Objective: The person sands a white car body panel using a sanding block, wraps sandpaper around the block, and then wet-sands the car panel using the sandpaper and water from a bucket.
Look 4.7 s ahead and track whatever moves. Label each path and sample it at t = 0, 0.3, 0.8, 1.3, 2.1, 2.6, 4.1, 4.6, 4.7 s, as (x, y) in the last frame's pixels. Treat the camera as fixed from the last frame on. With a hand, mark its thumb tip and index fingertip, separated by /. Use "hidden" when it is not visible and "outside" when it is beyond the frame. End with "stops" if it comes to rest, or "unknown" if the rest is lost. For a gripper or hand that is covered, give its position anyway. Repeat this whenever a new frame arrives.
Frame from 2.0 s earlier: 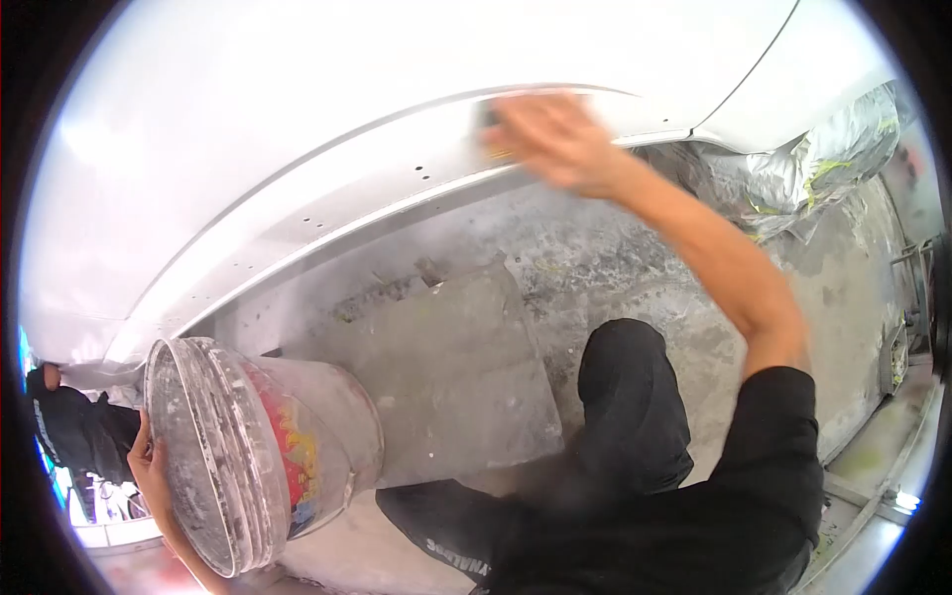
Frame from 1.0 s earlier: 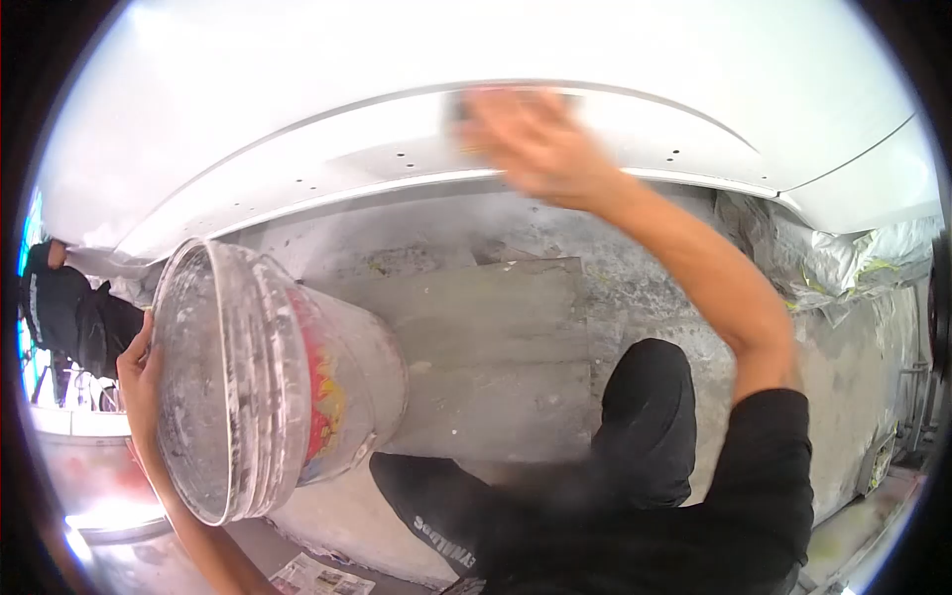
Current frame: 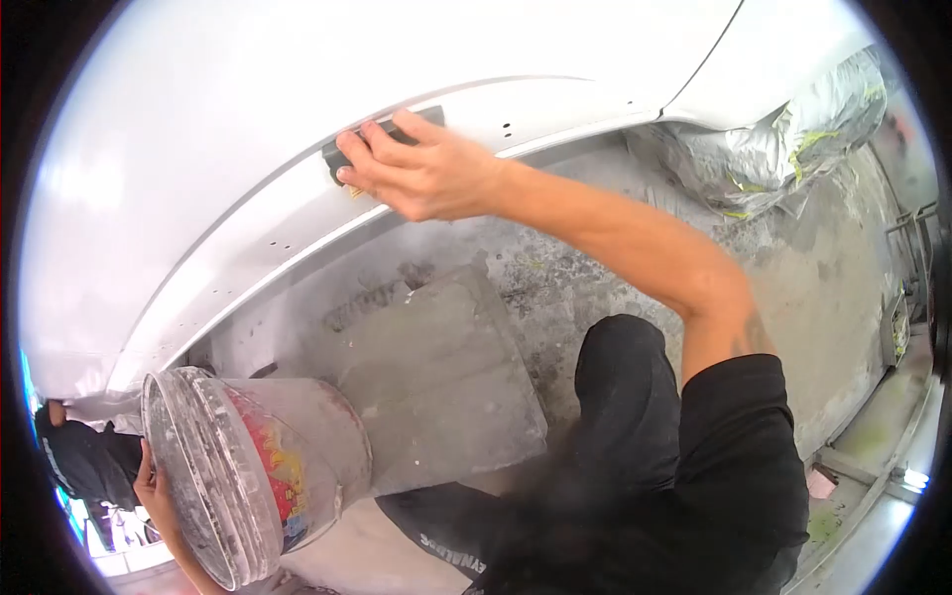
dark sanding block wrapped in sandpaper: (381, 147) (456, 121) (242, 235) (210, 258) (176, 290) (176, 295) (222, 206) (199, 212) (268, 144)
right hand: (396, 166)/(354, 162) (464, 140)/(421, 127) (248, 252)/(222, 248) (224, 279)/(194, 278) (202, 311)/(172, 305) (201, 310)/(171, 312) (247, 218)/(206, 228) (222, 227)/(188, 235) (286, 157)/(240, 164)

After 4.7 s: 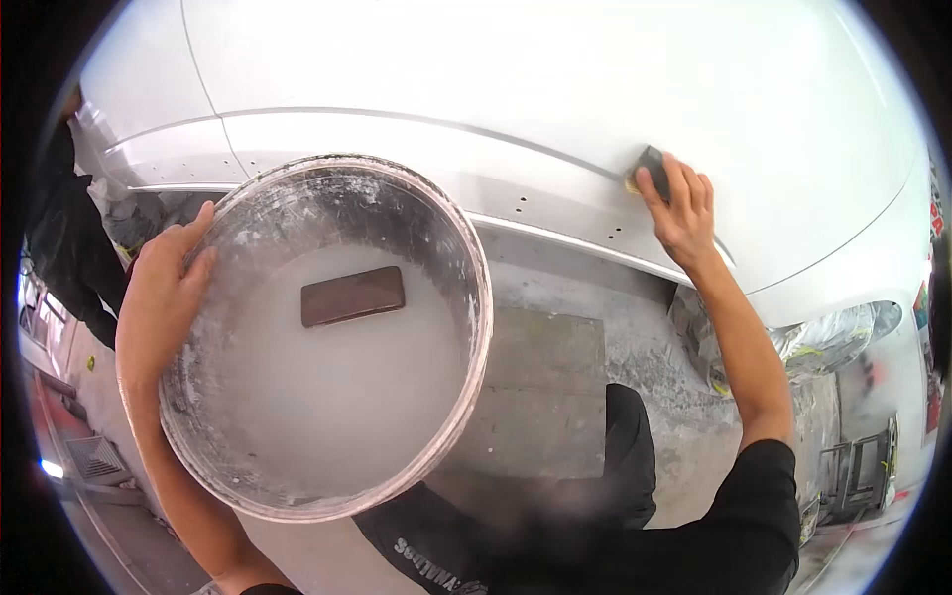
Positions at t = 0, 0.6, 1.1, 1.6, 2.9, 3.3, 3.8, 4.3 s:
dark sanding block wrapped in sandpaper: (657, 174) (612, 152) (613, 135) (656, 93) (859, 177) (726, 33) (860, 160) (861, 144)
left hand: (204, 257)/(205, 206) (195, 253)/(199, 204) (185, 252)/(204, 204) (176, 252)/(199, 204) (177, 259)/(202, 207) stops
right hand: (643, 184)/(636, 161) (594, 169)/(589, 146) (598, 159)/(592, 129) (635, 113)/(640, 95) (827, 145)/(827, 130) (749, 73)/(756, 51) (854, 170)/(866, 152) (827, 130)/(837, 115)

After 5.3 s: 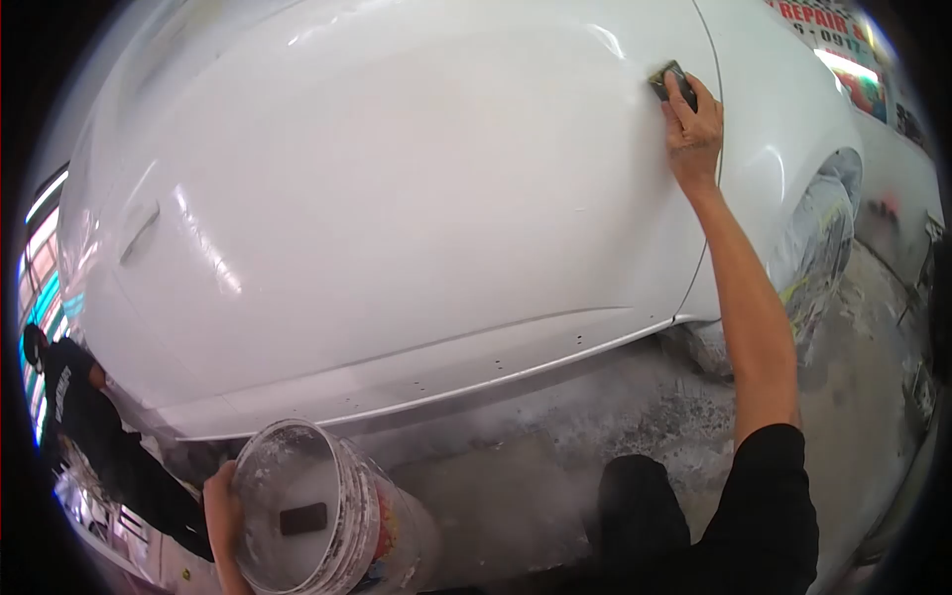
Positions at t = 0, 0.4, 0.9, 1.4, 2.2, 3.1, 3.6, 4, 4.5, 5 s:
dark sanding block wrapped in sandpaper: (675, 88) (589, 77) (671, 72) (722, 74) (595, 57) (576, 27) (611, 52) (566, 66) (701, 126) (719, 100)
right hand: (658, 100)/(655, 72) (576, 103)/(560, 86) (638, 88)/(629, 68) (682, 79)/(680, 58) (609, 78)/(597, 66) (592, 43)/(580, 30) (627, 76)/(614, 55) (626, 78)/(618, 60) (694, 134)/(696, 109) (708, 124)/(712, 98)

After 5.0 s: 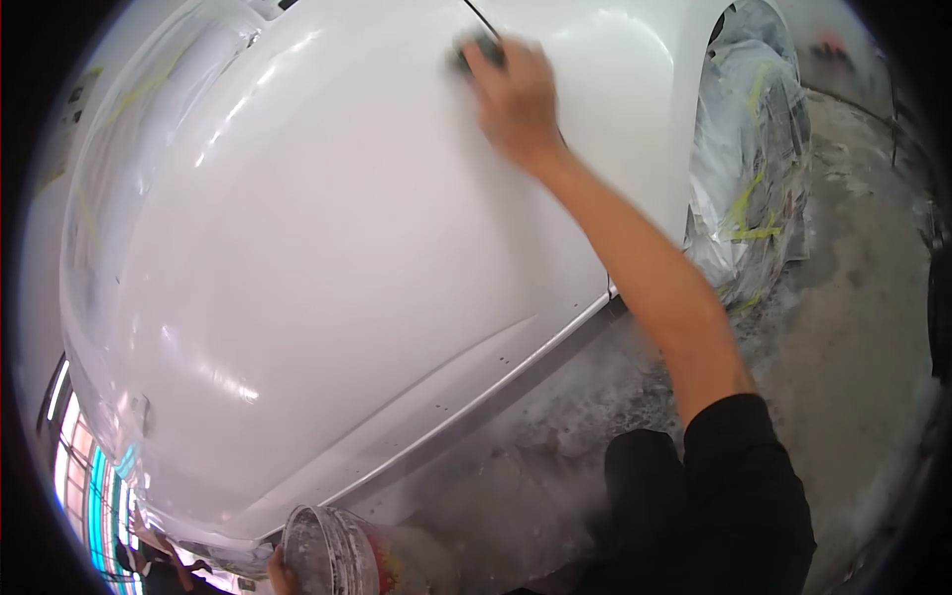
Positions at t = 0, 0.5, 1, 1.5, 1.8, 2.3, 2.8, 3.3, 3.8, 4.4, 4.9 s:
dark sanding block wrapped in sandpaper: (485, 55) (443, 22) (350, 81) (402, 125) (432, 151) (454, 179) (541, 164) (428, 197) (215, 402) (197, 431) (238, 460)
right hand: (490, 90)/(471, 62) (456, 45)/(448, 26) (380, 110)/(348, 98) (324, 129)/(298, 114) (449, 171)/(419, 157) (457, 211)/(443, 191) (532, 202)/(533, 176) (449, 223)/(422, 208) (232, 408)/(218, 405) (209, 436)/(198, 437) (252, 461)/(243, 468)

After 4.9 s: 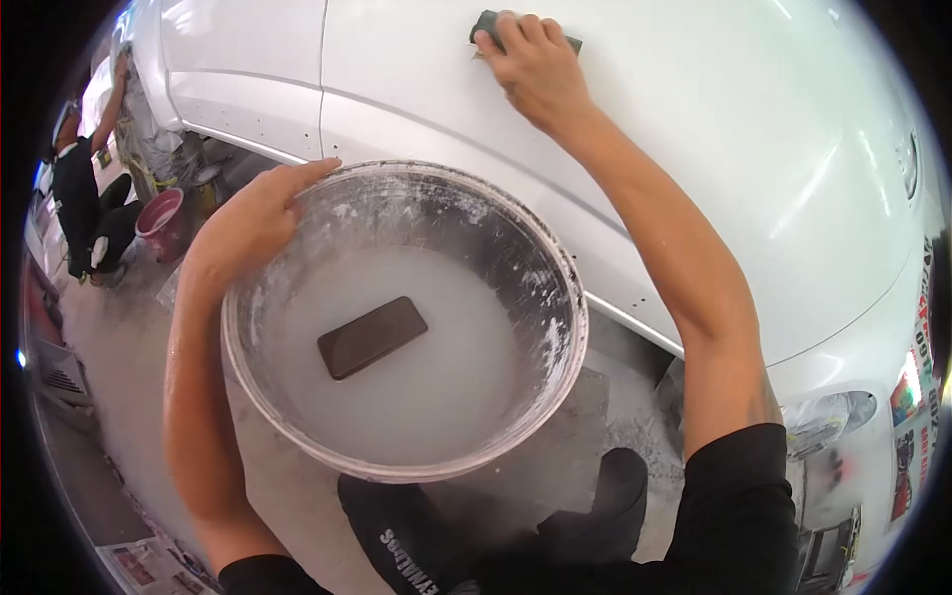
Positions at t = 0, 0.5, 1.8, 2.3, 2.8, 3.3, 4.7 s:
dark sanding block wrapped in sandpaper: (521, 37) (467, 102) (529, 127) (588, 115) (579, 71) (621, 51) (772, 162)
right hand: (527, 67)/(502, 47) (466, 130)/(455, 112) (524, 150)/(498, 128) (587, 140)/(560, 120) (583, 104)/(550, 79) (630, 84)/(594, 57) (762, 159)/(746, 133)

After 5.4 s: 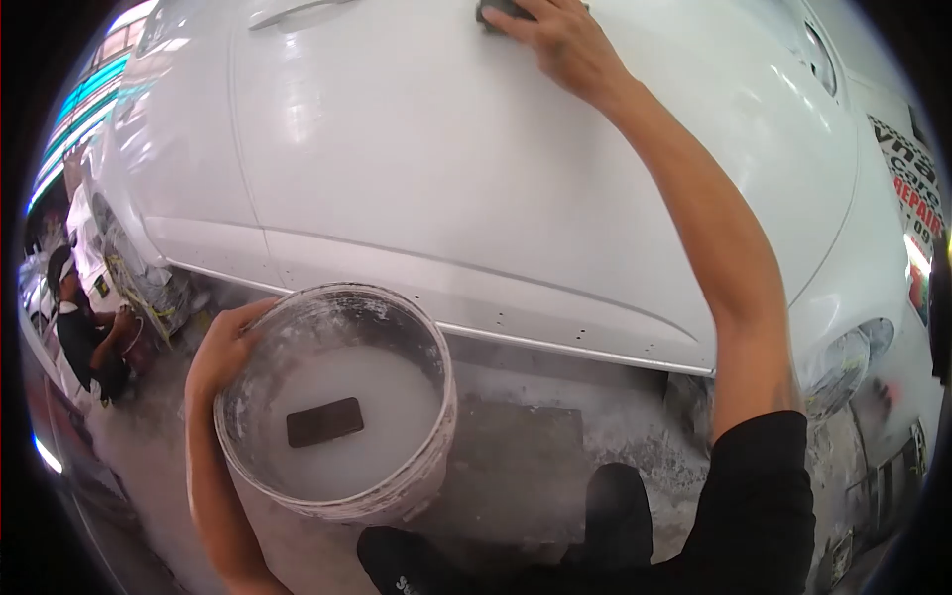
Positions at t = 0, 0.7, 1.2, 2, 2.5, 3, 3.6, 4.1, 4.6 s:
dark sanding block wrapped in sandpaper: (521, 13) (638, 220) (616, 182) (570, 105) (503, 143) (569, 208) (590, 244) (589, 253) (577, 271)
right hand: (552, 39)/(516, 23) (621, 228)/(601, 215) (606, 193)/(582, 182) (580, 131)/(549, 118) (516, 171)/(485, 161) (567, 231)/(546, 220) (570, 252)/(551, 243) (571, 263)/(550, 251) (558, 277)/(540, 269)

